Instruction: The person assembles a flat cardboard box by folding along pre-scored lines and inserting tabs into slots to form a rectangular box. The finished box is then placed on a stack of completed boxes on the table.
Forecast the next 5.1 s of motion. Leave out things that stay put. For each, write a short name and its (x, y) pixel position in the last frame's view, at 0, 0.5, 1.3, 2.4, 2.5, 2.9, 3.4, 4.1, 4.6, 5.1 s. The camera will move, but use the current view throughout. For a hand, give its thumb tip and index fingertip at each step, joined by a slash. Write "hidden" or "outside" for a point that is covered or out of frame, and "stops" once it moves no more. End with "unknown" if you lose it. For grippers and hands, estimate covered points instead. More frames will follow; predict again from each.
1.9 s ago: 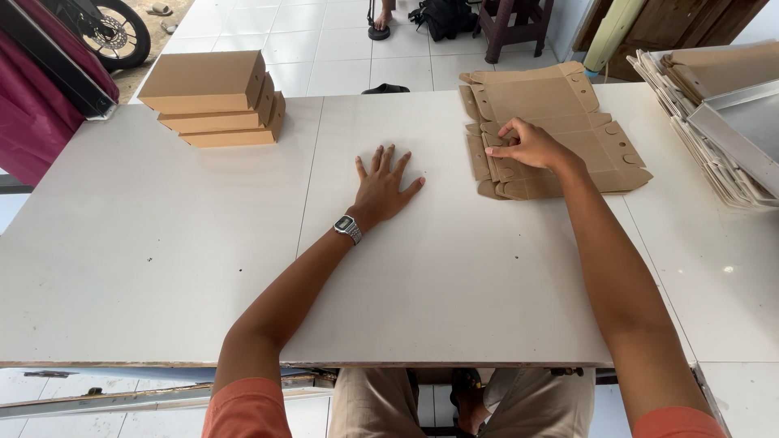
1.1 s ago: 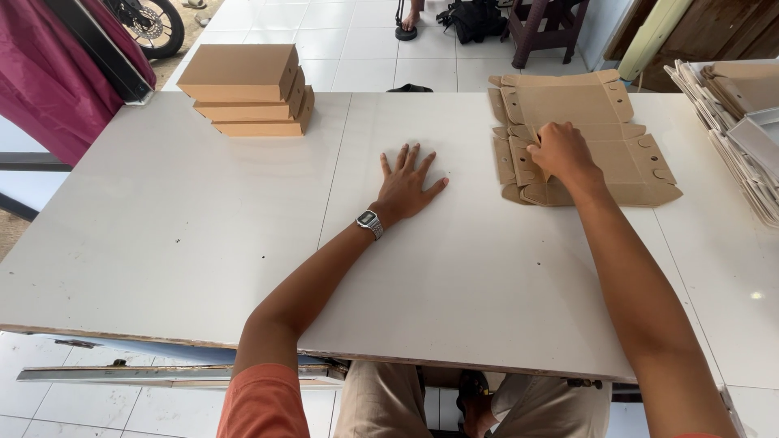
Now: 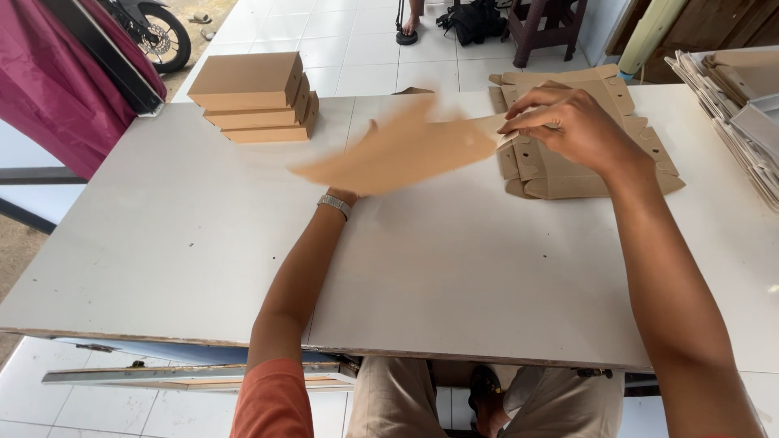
flat brown cardboard box blank: (402, 152) (452, 196) (465, 197) (453, 182) (455, 182) (448, 182) (431, 174) (441, 162) (491, 272) (465, 205)
left hand: (390, 138)/(404, 134) (394, 131)/(397, 134) (395, 134)/(400, 133) (394, 131)/(391, 121) (396, 134)/(392, 123) (387, 132)/(387, 126) (368, 137)/(351, 124) (307, 120)/(340, 112) (450, 175)/(455, 157) (419, 152)/(415, 145)
right hand: (519, 132)/(499, 135) (512, 134)/(525, 113) (535, 121)/(536, 121) (512, 136)/(517, 119) (515, 135)/(519, 118) (501, 152)/(511, 119) (489, 164)/(504, 125) (519, 146)/(517, 129) (511, 188)/(500, 179) (560, 102)/(530, 111)

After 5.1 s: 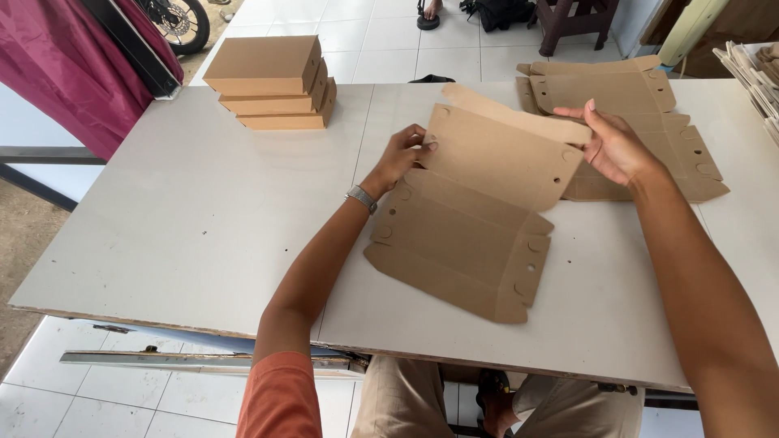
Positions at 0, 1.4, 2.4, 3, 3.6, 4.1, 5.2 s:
flat brown cardboard box blank: (481, 204) (461, 212) (462, 231) (463, 225) (464, 222) (463, 230) (462, 223)
left hand: (436, 147)/(432, 139) (413, 137)/(405, 130) (437, 163)/(436, 159) (441, 165)/(444, 146) (434, 159)/(440, 144) (445, 164)/(436, 160) (445, 166)/(442, 144)
right hand: (590, 100)/(556, 108) (533, 146)/(536, 125) (516, 167)/(511, 158) (504, 170)/(501, 138) (508, 166)/(503, 149) (505, 172)/(506, 162) (506, 172)/(505, 136)

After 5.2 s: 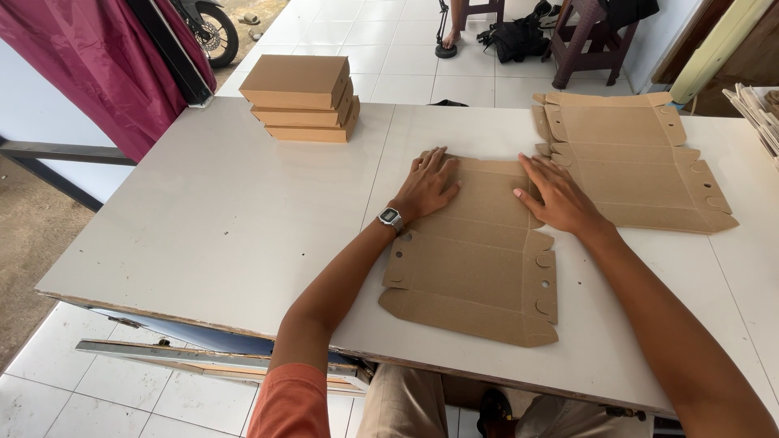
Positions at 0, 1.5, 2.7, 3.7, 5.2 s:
right hand: (520, 192)/(520, 158) (508, 205)/(525, 159) (513, 202)/(527, 158) (510, 202)/(520, 161) (519, 193)/(516, 174)

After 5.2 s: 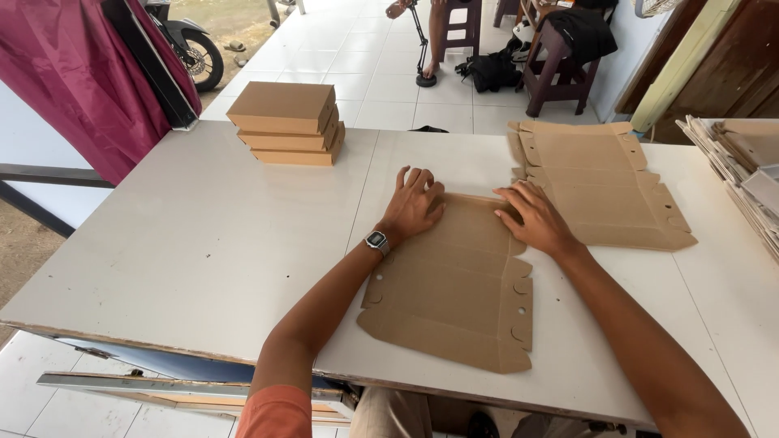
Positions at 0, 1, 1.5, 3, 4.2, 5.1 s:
flat brown cardboard box blank: (452, 270) (453, 243) (456, 269) (454, 266) (449, 262) (446, 261)
left hand: (441, 207)/(439, 194) (414, 166)/(412, 166) (403, 208)/(398, 166) (421, 216)/(420, 210) (422, 219)/(420, 210) (426, 218)/(429, 205)
right hand: (498, 212)/(494, 194) (503, 204)/(506, 177) (499, 213)/(498, 209) (474, 230)/(489, 219) (469, 218)/(467, 220) (484, 200)/(495, 189)

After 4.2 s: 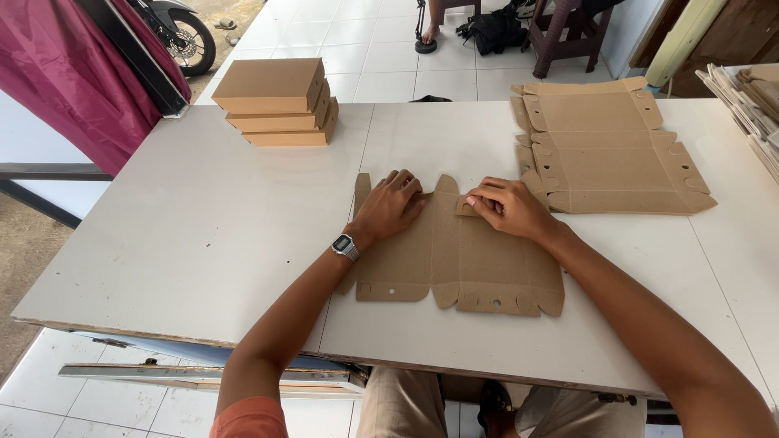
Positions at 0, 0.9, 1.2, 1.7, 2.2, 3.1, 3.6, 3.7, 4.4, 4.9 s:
flat brown cardboard box blank: (452, 247) (449, 245) (440, 251) (439, 253) (421, 224) (421, 223) (421, 226) (430, 224) (462, 230) (458, 226)
stack of flat brown cardboard blanks: (606, 147) (606, 147) (606, 147) (606, 147) (606, 147) (606, 139) (659, 146) (659, 147) (535, 167) (535, 167)
left hand: (422, 202)/(419, 193) (426, 201)/(428, 187) (428, 210)/(424, 201) (428, 212)/(422, 198) (404, 190)/(380, 181) (412, 199)/(417, 183) (414, 203)/(416, 182) (420, 212)/(412, 183) (441, 212)/(415, 213) (432, 182)/(414, 171)
right hand: (470, 200)/(469, 202) (487, 179)/(498, 166) (492, 173)/(509, 190) (496, 164)/(498, 188) (522, 145)/(514, 158) (511, 145)/(512, 131) (565, 138)/(575, 124) (565, 141)/(574, 123) (492, 189)/(504, 158) (493, 187)/(509, 169)

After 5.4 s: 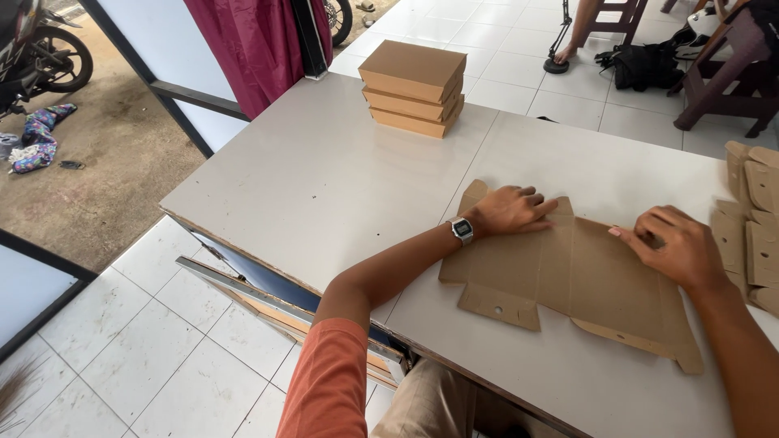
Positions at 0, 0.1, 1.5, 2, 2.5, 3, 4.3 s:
left hand: (552, 224)/(549, 203) (555, 226)/(556, 204) (567, 238)/(573, 210) (572, 242)/(577, 238) (584, 235)/(589, 230) (537, 183)/(528, 170) (539, 198)/(546, 188)
right hand: (617, 226)/(648, 244) (618, 227)/(634, 242) (596, 229)/(601, 230) (593, 234)/(599, 210) (616, 226)/(613, 215) (629, 223)/(623, 216) (615, 231)/(618, 210)

